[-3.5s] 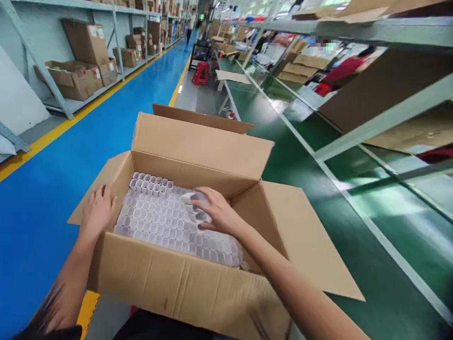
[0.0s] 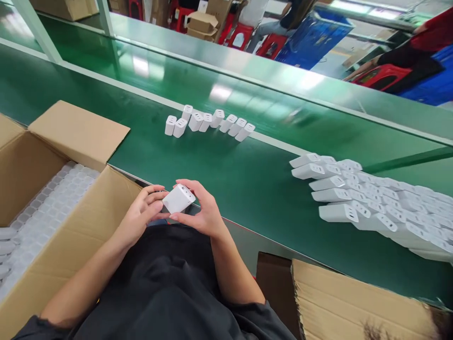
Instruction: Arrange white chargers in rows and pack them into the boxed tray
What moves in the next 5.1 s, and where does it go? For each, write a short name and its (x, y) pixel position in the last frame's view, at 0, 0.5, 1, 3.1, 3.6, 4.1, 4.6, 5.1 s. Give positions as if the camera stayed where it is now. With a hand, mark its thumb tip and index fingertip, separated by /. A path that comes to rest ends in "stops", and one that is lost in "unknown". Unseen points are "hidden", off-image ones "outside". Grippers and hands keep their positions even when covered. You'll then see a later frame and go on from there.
white charger shell: (178, 199) (165, 212) (157, 222) hidden hidden hidden hidden hidden
white charger shell: (170, 126) (170, 126) (170, 126) (170, 126) (170, 126) (166, 128) (169, 143) (169, 143)
white charger shell: (180, 127) (180, 127) (180, 127) (180, 127) (180, 127) (173, 126) (180, 141) (180, 141)
left hand: (163, 203)/(163, 189) (155, 218)/(160, 202) (146, 226)/(150, 209) unknown
right hand: (169, 216)/(176, 184) (157, 233)/(158, 193) (159, 235)/(149, 203) (176, 187)/(175, 183) (181, 181)/(175, 176) (168, 133)/(162, 122) (193, 124)/(194, 110) (194, 124)/(191, 113)

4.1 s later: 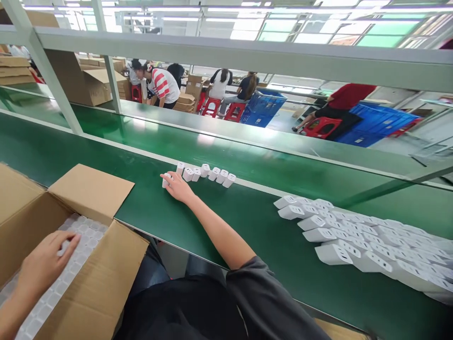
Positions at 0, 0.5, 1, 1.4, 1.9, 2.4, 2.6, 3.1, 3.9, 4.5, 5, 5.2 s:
white charger shell: (166, 181) (169, 194) (169, 194) (169, 194) (168, 191) (166, 188) (162, 188) (169, 188) (180, 189) stops
white charger shell: (171, 179) (178, 193) (178, 193) (178, 193) (178, 191) (178, 189) (171, 191) (182, 192) (189, 191) stops
white charger shell: (180, 169) (180, 169) (177, 169) (157, 185) (159, 190) (156, 187) hidden hidden hidden (168, 185) stops
white charger shell: (188, 174) (188, 173) (187, 173) (190, 175) (196, 181) (196, 181) (195, 184) (191, 191) (195, 197) stops
white charger shell: (196, 174) hidden hidden hidden (203, 182) (203, 183) (204, 183) (194, 191) hidden hidden hidden hidden
white charger shell: (214, 174) (214, 174) (214, 174) (214, 174) (214, 174) (214, 174) (214, 174) (214, 174) (211, 184) (208, 194) (214, 199) (212, 203)
white charger shell: (222, 177) (222, 177) (222, 177) (222, 177) (222, 177) (222, 177) (222, 177) (222, 177) (218, 180) (217, 195) (231, 204) (222, 206)
white charger shell: (229, 180) (229, 180) (229, 180) (229, 180) (229, 180) (229, 180) (229, 180) (229, 180) (226, 183) (254, 197) (247, 208) (234, 210)
left hand: (87, 234)/(86, 234) (174, 176)/(171, 166) (178, 174)/(178, 163) (158, 189)/(159, 182) (169, 197)/(170, 189) (158, 190)/(167, 183) (163, 196)/(168, 179) (182, 201)/(183, 186) (210, 180)/(215, 173) (212, 201)/(219, 186) (217, 205)/(216, 195) (215, 211)/(216, 198)
right hand: (167, 186)/(162, 176) (188, 177)/(187, 166) (188, 177)/(185, 168) (191, 180)/(187, 171) (180, 194)/(177, 187) (171, 196)/(178, 190) (174, 193)/(179, 188) (189, 206)/(187, 186) (220, 185)/(222, 174) (223, 200)/(225, 196) (234, 212)/(231, 196) (222, 214)/(219, 196)

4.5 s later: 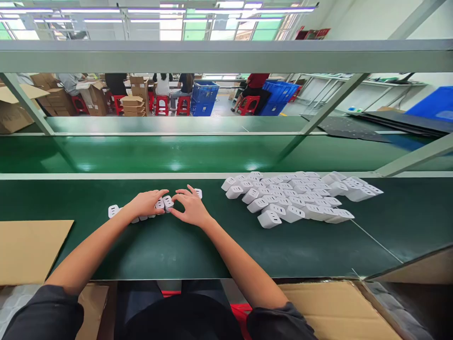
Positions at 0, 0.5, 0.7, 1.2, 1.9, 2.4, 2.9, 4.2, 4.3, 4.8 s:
white charger shell: (113, 212) (113, 212) (113, 212) (113, 212) (113, 212) (113, 212) (113, 212) (110, 216) (110, 217) (112, 223)
white charger shell: (160, 204) (166, 207) (165, 212) (164, 215) (166, 216) (166, 214) (192, 196) (210, 203) stops
white charger shell: (168, 202) (183, 206) (174, 212) (174, 215) (176, 217) (175, 214) (175, 214) hidden hidden hidden
white charger shell: (197, 194) (194, 207) (182, 214) stops
left hand: (164, 211)/(168, 191) (169, 212)/(168, 201) (169, 219)/(169, 204) (154, 227)/(153, 202) (158, 225)/(156, 210) (159, 225)/(156, 211) (156, 222)/(152, 203) (119, 204)/(124, 205) (119, 207)/(124, 209) (124, 214)/(128, 218)
right hand: (172, 206)/(174, 201) (187, 213)/(180, 198) (175, 221)/(169, 203) (174, 224)/(169, 206) (174, 225)/(170, 210) (168, 225)/(167, 203) (188, 197)/(190, 184) (161, 226)/(154, 214) stops

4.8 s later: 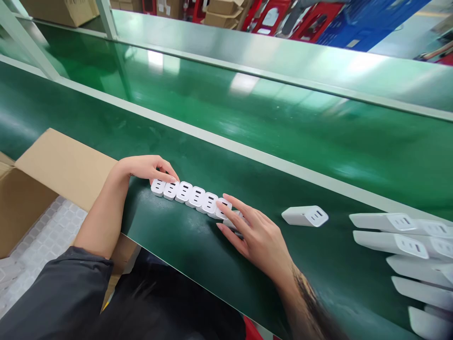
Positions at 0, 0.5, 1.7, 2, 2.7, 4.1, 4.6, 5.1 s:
white charger shell: (171, 189) (187, 206) (298, 204) stops
white charger shell: (184, 192) (184, 192) (184, 192) (205, 207) (333, 204) stops
white charger shell: (158, 186) (174, 202) (177, 207) (177, 207) (177, 207) (215, 224) stops
white charger shell: (210, 203) (210, 203) (210, 203) (210, 203) (210, 203) (229, 227) stops
white charger shell: (222, 209) (246, 232) (254, 236) (254, 236) (255, 237) (236, 234) stops
white charger shell: hidden (257, 242) (272, 245) (272, 246) (273, 248) (254, 245) (256, 242) (252, 241)
white charger shell: (275, 232) (275, 232) (275, 232) (275, 232) hidden hidden (279, 257) (270, 256)
left hand: (175, 183)/(177, 185) (193, 199)/(193, 201) (200, 184)/(196, 192) (199, 185)/(194, 190) (176, 219)/(194, 197) (229, 239)/(244, 216) (224, 238)/(245, 213) (227, 236)/(247, 212)
right hand: (222, 221)/(219, 205) (234, 236)/(235, 222) (259, 210)/(260, 189) (206, 212)/(203, 194) (248, 245)/(248, 219) (242, 245)/(242, 222) (246, 257)/(251, 223) (243, 249)/(245, 222)

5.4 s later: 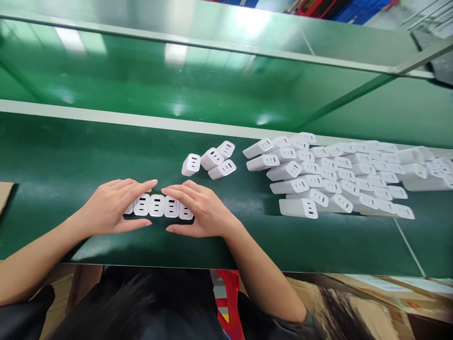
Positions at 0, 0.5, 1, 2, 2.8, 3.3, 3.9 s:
white charger shell: (130, 207) (128, 206) (129, 207) hidden hidden outside outside
white charger shell: (142, 204) (142, 204) (143, 205) (141, 205) (74, 275) (16, 334) outside
white charger shell: (157, 205) (157, 205) (159, 205) (157, 205) (73, 266) (1, 319) outside
white charger shell: (171, 207) (173, 207) (173, 207) (171, 206) (163, 198) outside outside
left hand: (149, 218)/(157, 183) (147, 219)/(155, 181) (148, 220)/(155, 183) (150, 226)/(157, 182) (170, 209)/(163, 183) outside/(14, 299) outside
right hand: (166, 228)/(162, 193) (170, 223)/(168, 192) (171, 222)/(169, 192) (192, 189)/(182, 185) (188, 187)/(181, 190) outside outside

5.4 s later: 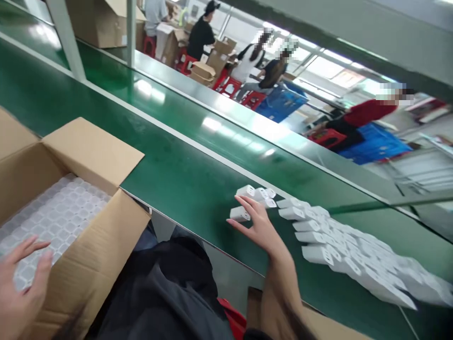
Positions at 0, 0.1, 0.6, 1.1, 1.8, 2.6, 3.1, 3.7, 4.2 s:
white charger shell: (245, 192) (245, 192) (245, 192) (245, 192) (245, 192) (245, 192) (245, 192) (266, 190) (286, 208)
white charger shell: (240, 214) (242, 213) (181, 218) (112, 235) outside hidden hidden hidden hidden
right hand: (234, 215)/(236, 196) (235, 216)/(238, 201) (176, 231)/(180, 209) (157, 224)/(151, 208) (162, 218)/(158, 210) (145, 226)/(138, 221) unknown

